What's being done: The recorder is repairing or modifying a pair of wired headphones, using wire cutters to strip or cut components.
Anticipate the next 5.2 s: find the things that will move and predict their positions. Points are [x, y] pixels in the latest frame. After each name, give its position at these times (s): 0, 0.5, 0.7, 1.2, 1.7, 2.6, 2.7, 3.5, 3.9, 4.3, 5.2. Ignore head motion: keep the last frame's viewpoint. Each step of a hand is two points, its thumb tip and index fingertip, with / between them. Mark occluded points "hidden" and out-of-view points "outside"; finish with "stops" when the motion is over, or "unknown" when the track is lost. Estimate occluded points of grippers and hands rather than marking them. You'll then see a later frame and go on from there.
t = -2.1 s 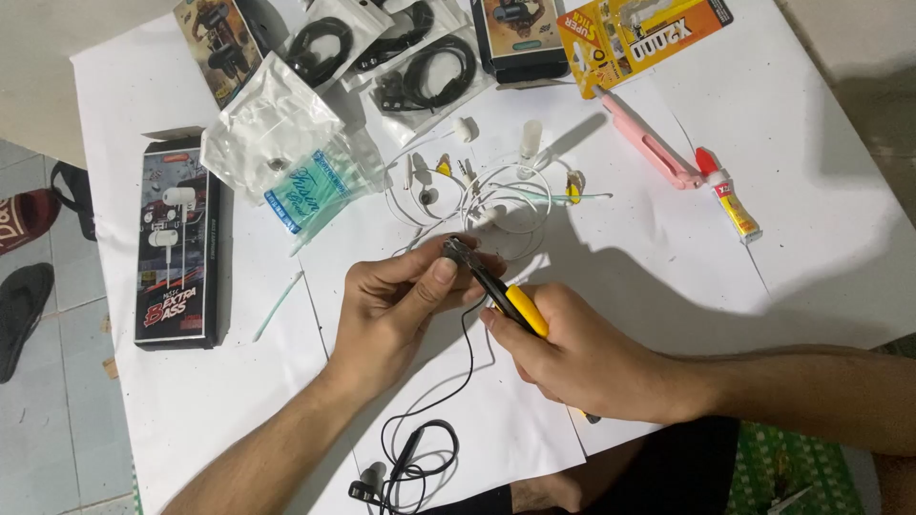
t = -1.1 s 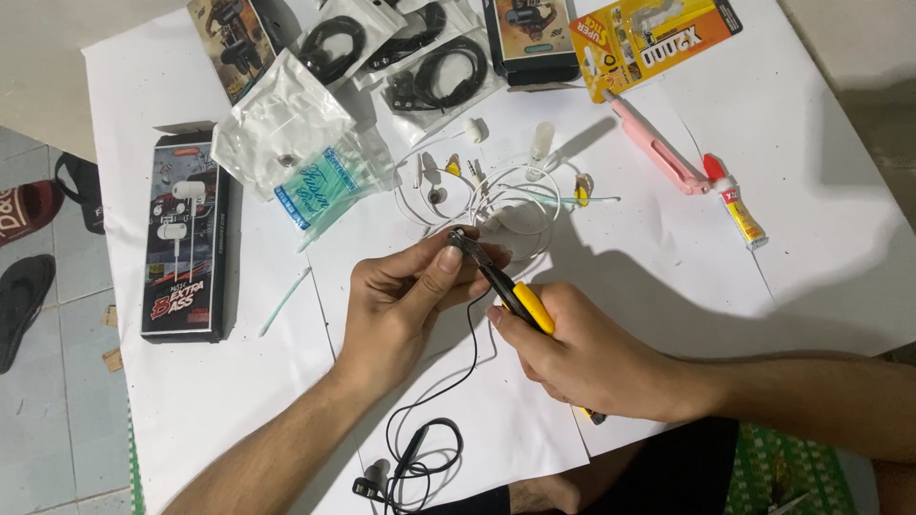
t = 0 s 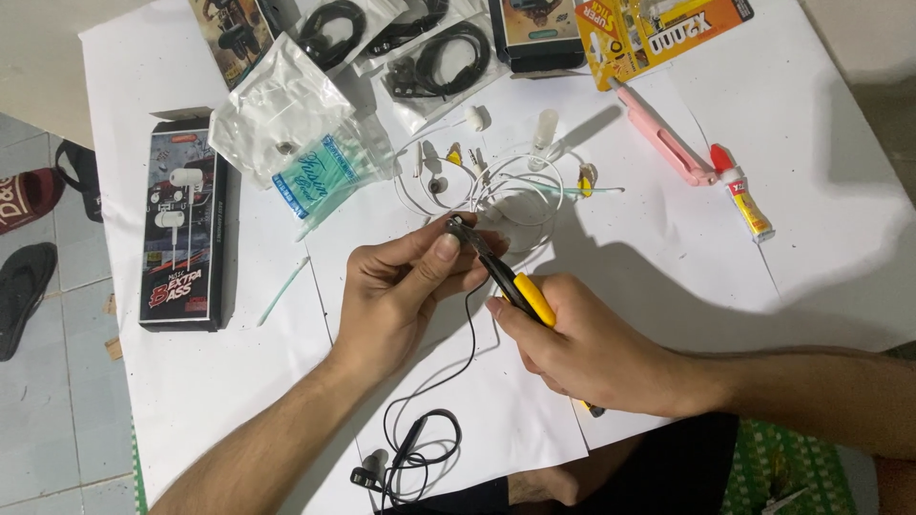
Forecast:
yellow and black utility knife: [528, 299] [531, 296] [529, 296] [531, 294] [527, 291] [527, 293] [525, 292] [529, 292] [533, 293] [534, 296] [547, 255]
black wired earphones: [455, 226] [469, 237] [464, 234] [466, 233] [457, 221] [456, 220] [454, 219] [461, 227] [467, 232] [466, 236] [492, 257]
left hand: [445, 244]/[473, 220] [465, 257]/[488, 234] [453, 249]/[481, 225] [461, 251]/[485, 229] [444, 239]/[473, 213] [445, 239]/[474, 212] [443, 236]/[471, 210] [450, 244]/[477, 220] [462, 252]/[488, 230] [456, 252]/[489, 223] [468, 265]/[499, 229]
right hand: [493, 312]/[533, 347] [496, 308]/[540, 344] [495, 311]/[536, 346] [497, 309]/[538, 344] [492, 308]/[538, 344] [493, 307]/[533, 341] [491, 307]/[532, 340] [496, 308]/[540, 344] [498, 309]/[541, 347] [498, 311]/[539, 346] [504, 281]/[534, 299]

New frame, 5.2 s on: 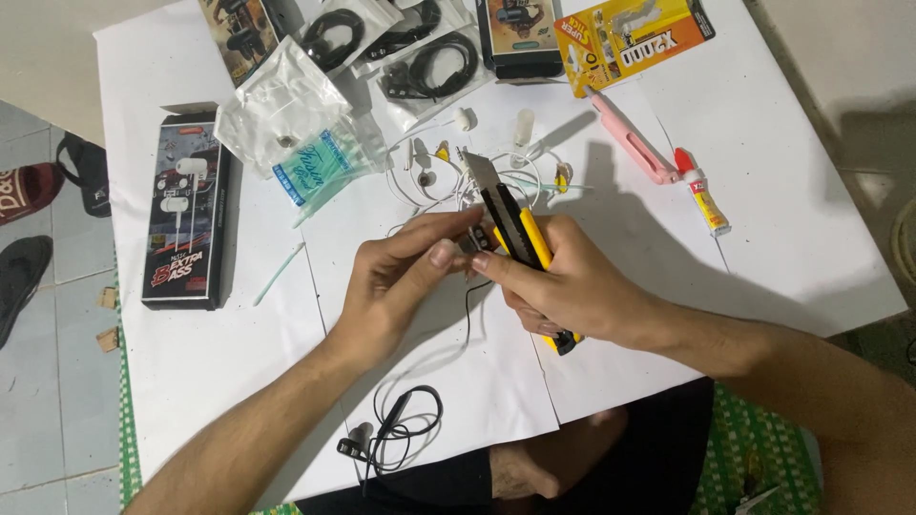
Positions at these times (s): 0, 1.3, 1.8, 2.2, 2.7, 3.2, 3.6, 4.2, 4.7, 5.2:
yellow and black utility knife: [521, 243] [298, 262] [367, 276] [381, 285] [392, 290] [376, 280] [380, 282] [390, 289] [371, 287] [377, 325]
black wired earphones: [471, 243] [465, 246] [466, 270] [456, 277] [466, 284] [448, 269] [453, 274] [456, 291] [460, 283] [468, 272]
left hand: [449, 249]/[478, 218] [249, 212]/[307, 206] [413, 267]/[441, 258] [433, 283]/[442, 273] [446, 303]/[445, 287] [426, 273]/[429, 276] [428, 280]/[433, 275] [436, 296]/[442, 290] [395, 286]/[438, 235] [404, 342]/[419, 247]
right hand: [481, 265]/[509, 284] [469, 285]/[465, 316] [470, 295]/[456, 348] [476, 270]/[471, 336] [478, 263]/[497, 329] [472, 299]/[465, 282] [472, 290]/[463, 299] [471, 315]/[459, 315] [478, 307]/[460, 306] [487, 299]/[468, 289]

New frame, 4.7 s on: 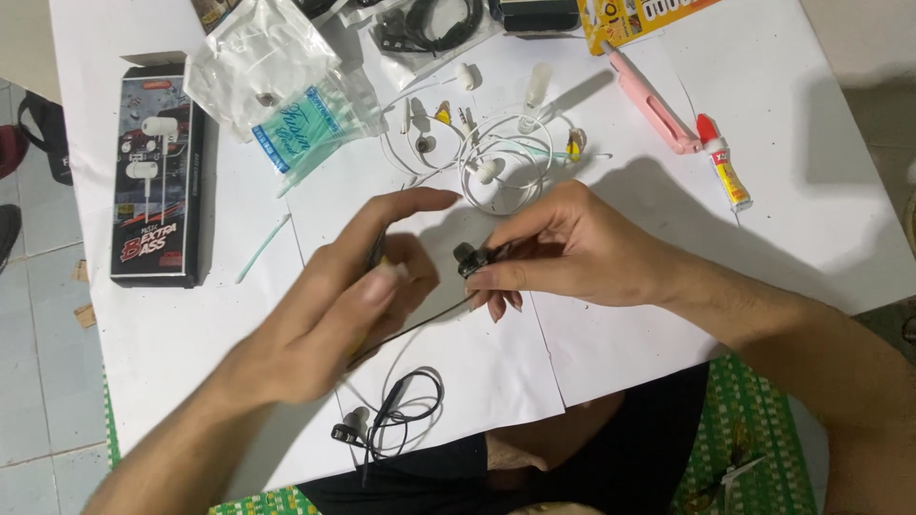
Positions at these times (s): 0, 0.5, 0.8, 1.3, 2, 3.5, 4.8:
yellow and black utility knife: [375, 265] [382, 306] [406, 309] [405, 309] [395, 310] [398, 322] [392, 320]
black wired earphones: [469, 259] [478, 247] [477, 247] [484, 256] [482, 260] [479, 274] [476, 278]
left hand: [404, 263]/[447, 206] [412, 325]/[427, 220] [420, 331]/[438, 227] [429, 314]/[459, 229] [426, 313]/[455, 238] [440, 332]/[463, 249] [428, 334]/[455, 267]
right hand: [489, 285]/[469, 284] [499, 276]/[478, 265] [502, 274]/[483, 267] [502, 285]/[491, 280] [499, 284]/[492, 273] [503, 303]/[493, 282] [505, 308]/[475, 295]

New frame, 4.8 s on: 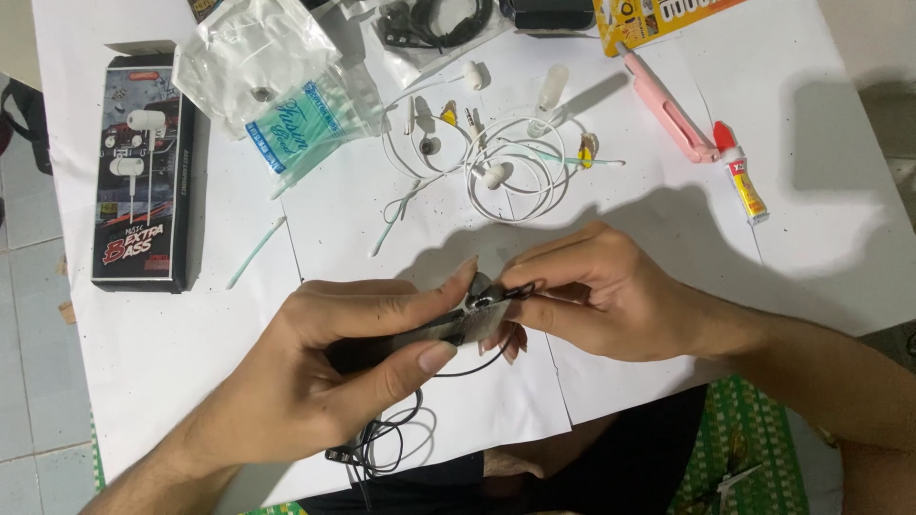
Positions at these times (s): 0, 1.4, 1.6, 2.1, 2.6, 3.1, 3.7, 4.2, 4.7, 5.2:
left hand: [439, 355]/[467, 284] [441, 361]/[474, 286] [442, 360]/[474, 285] [447, 352]/[474, 269] [440, 344]/[470, 251] [435, 361]/[475, 274] [433, 363]/[473, 276] [435, 356]/[474, 270] [440, 354]/[471, 269] [435, 369]/[477, 291]
right hand: [515, 324]/[485, 310] [517, 318]/[506, 293] [511, 313]/[508, 297] [506, 307]/[511, 296] [510, 301]/[496, 274] [523, 330]/[504, 312] [518, 330]/[507, 321] [509, 321]/[510, 295] [510, 313]/[509, 294] [521, 339]/[497, 320]

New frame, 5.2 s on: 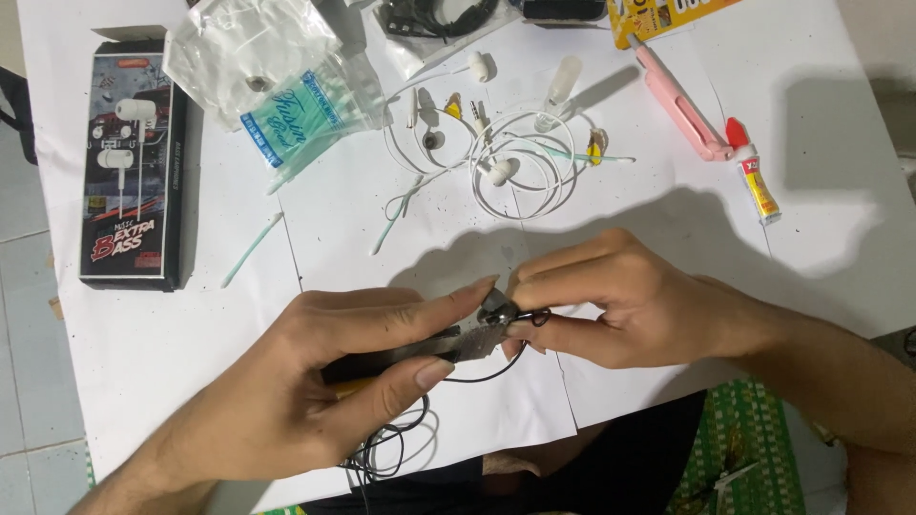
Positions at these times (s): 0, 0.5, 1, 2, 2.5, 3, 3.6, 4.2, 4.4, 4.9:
yellow and black utility knife: [401, 355] [396, 354] [398, 358] [393, 350] [394, 330] [392, 337] [387, 357] stops
black wired earphones: [498, 309] [494, 300] [500, 302] [494, 299] [490, 277] [493, 283] [490, 294] stops
left hand: [438, 375]/[482, 294] [435, 365]/[477, 289] [434, 381]/[484, 294] [434, 368]/[476, 291] [436, 348]/[469, 271] [433, 352]/[474, 276] [423, 373]/[473, 292] [425, 373]/[472, 294] [425, 371]/[471, 295] [433, 365]/[473, 280]
right hand: [525, 343]/[500, 323] [525, 327]/[496, 313] [531, 321]/[504, 334] [522, 322]/[505, 293] [507, 304]/[491, 282] [513, 306]/[502, 284] [519, 309]/[500, 320] [519, 314]/[500, 303] [519, 314]/[506, 292] [508, 317]/[500, 290]

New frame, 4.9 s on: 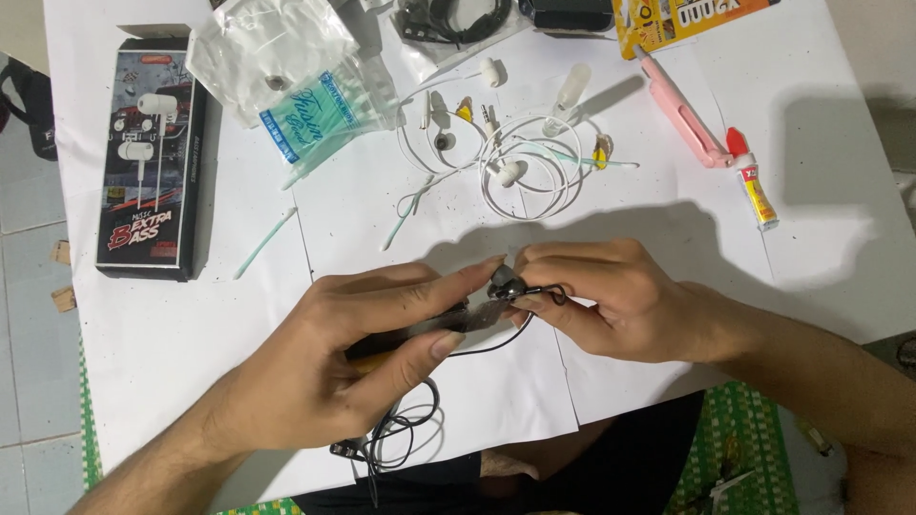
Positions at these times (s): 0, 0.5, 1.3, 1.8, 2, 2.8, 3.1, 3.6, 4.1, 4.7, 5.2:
black wired earphones: [505, 285] [507, 284] [502, 279] [497, 272] [493, 276] [491, 272] [494, 276] [495, 281] [496, 283] [503, 283] [504, 287]
left hand: [451, 345]/[492, 265] [457, 349]/[491, 264] [461, 342]/[490, 261] [458, 341]/[484, 243] [458, 339]/[489, 238] [452, 335]/[484, 244] [455, 344]/[484, 247] [452, 341]/[484, 250] [454, 348]/[491, 253] [451, 355]/[489, 258] [447, 353]/[488, 281]
right hand: [520, 306]/[514, 280] [529, 298]/[523, 280] [531, 296]/[520, 280] [518, 292]/[516, 277] [516, 297]/[508, 286] [514, 305]/[492, 272] [516, 304]/[498, 299] [516, 306]/[502, 306] [516, 308]/[508, 309] [522, 306]/[507, 312] [521, 313]/[496, 300]

